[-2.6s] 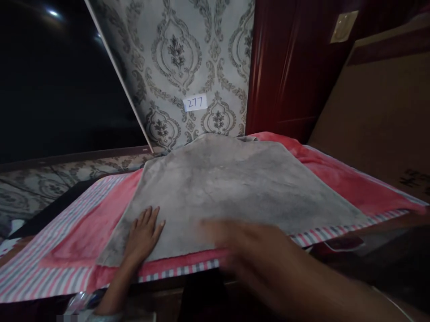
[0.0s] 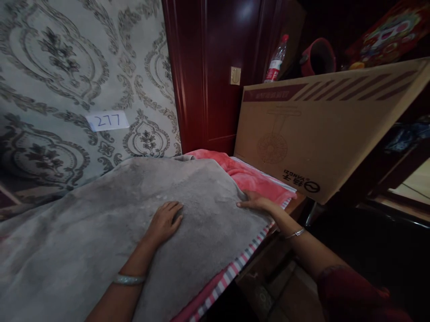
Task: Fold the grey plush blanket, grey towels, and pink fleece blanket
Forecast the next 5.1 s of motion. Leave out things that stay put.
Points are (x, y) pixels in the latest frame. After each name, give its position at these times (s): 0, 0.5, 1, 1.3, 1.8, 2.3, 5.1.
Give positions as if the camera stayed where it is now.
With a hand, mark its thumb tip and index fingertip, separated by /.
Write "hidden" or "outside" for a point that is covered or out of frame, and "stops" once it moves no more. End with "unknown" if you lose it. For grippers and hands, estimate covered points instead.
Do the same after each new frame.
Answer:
grey plush towel: (131, 224) (115, 241) (100, 213) (69, 242) stops
grey towel with embroidery: hidden (236, 193) (185, 189) (151, 230) stops
pink fleece blanket: (249, 177) (249, 177) (209, 222) (186, 249) (197, 236) (192, 243) (193, 242)
left hand: (180, 215)/(183, 207) (198, 264)/(195, 225) unknown
right hand: (238, 204)/(239, 196) (231, 168)/(232, 174) (204, 141)/(203, 137) (219, 197)/(212, 184) (256, 213)/(244, 204) (298, 185)/(291, 181) (269, 176)/(269, 167)

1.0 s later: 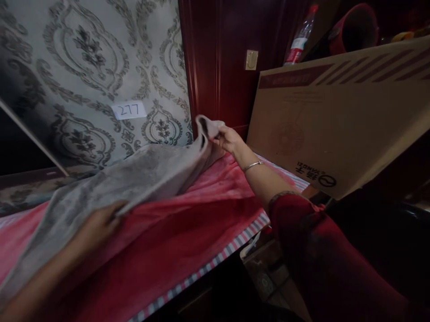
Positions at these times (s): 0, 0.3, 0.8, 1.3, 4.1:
grey plush towel: (124, 183) (104, 203) stops
grey towel with embroidery: (191, 170) (163, 201) stops
pink fleece blanket: (214, 206) (192, 224) (204, 218) (198, 220) (201, 223)
right hand: (213, 129)/(212, 125) (224, 183)/(219, 171) (261, 201)/(250, 192) (307, 175)/(300, 171) (279, 167)/(280, 158)

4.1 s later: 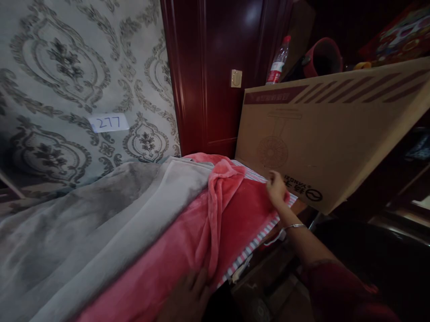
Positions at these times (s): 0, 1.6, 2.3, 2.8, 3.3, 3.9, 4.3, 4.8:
grey towel with embroidery: (138, 228) (138, 228) (138, 228) (138, 228) (138, 228) (134, 235) (132, 232) (159, 257)
pink fleece blanket: (188, 246) outside outside outside outside outside stops
left hand: (197, 302)/(212, 287) outside outside outside unknown
right hand: (266, 182)/(267, 172) (210, 311)/(194, 293) unknown

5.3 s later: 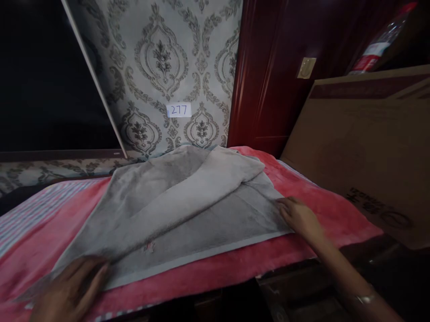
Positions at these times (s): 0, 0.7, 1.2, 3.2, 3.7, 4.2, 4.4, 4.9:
grey towel with embroidery: (208, 228) (213, 227) (221, 220) hidden (229, 209) (224, 222) stops
right hand: (279, 206)/(274, 203) (241, 207)/(238, 197) (264, 167)/(263, 168) unknown

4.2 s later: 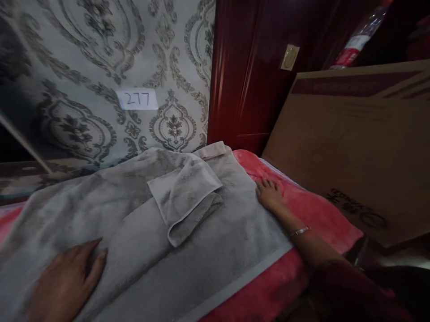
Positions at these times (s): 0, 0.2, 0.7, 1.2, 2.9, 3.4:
grey plush towel: (128, 210) (128, 210) (117, 226) (144, 218) (142, 219) (145, 213)
left hand: (103, 252)/(101, 246) (104, 253)/(102, 248) (97, 265)/(102, 258) (101, 261)/(105, 251) (101, 260)/(102, 258) (100, 263)/(105, 259)
right hand: (258, 190)/(256, 182) (235, 206)/(229, 191) (198, 197)/(190, 195) (264, 195)/(258, 191) (206, 169)/(201, 163) (191, 292)/(183, 253)

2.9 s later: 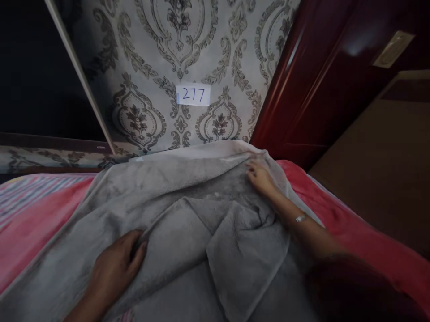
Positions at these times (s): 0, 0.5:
right hand: (247, 173)/(242, 166) (225, 310)/(217, 261)

